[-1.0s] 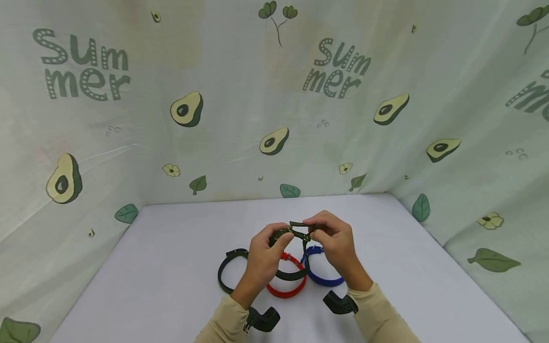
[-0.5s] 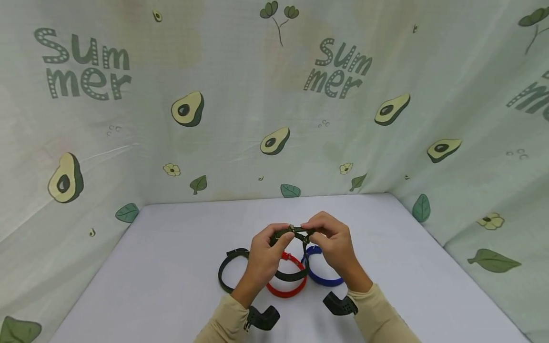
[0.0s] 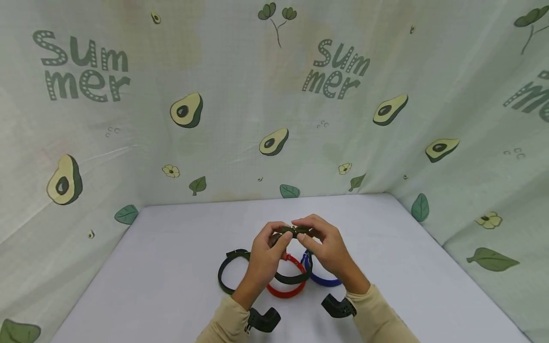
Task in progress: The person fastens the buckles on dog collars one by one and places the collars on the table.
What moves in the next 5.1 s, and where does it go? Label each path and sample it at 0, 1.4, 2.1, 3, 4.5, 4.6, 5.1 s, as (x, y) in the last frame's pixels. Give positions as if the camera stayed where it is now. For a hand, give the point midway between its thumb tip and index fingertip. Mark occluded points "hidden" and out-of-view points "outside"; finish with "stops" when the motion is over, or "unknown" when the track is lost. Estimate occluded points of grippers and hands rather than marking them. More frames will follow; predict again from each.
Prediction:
right hand: (297, 233) (298, 230) (301, 235) (305, 229) (310, 235) (310, 234) (304, 236)

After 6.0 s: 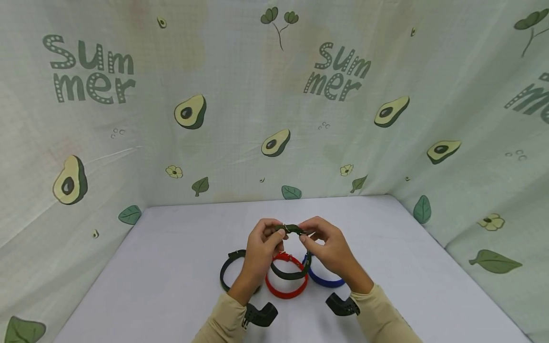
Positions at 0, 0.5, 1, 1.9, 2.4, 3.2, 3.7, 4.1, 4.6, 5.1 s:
dark green dog collar: (290, 252) (289, 252) (289, 251) (290, 248) (300, 251) (319, 252) (331, 251) (341, 251) (353, 253) (366, 257)
left hand: (284, 229) (286, 229) (284, 229) (282, 229) (291, 236) (307, 244) (321, 254) (331, 253) (343, 251) (354, 251)
right hand: (301, 236) (299, 235) (299, 233) (305, 247) (315, 245) (333, 242) (346, 242) (358, 246) (370, 247) (382, 251)

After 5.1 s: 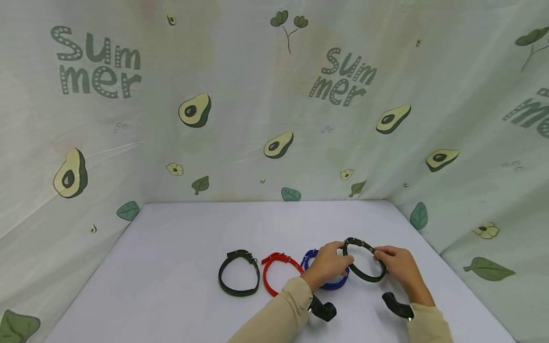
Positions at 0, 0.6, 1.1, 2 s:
left hand: (354, 254) (358, 263) (359, 267) (349, 257)

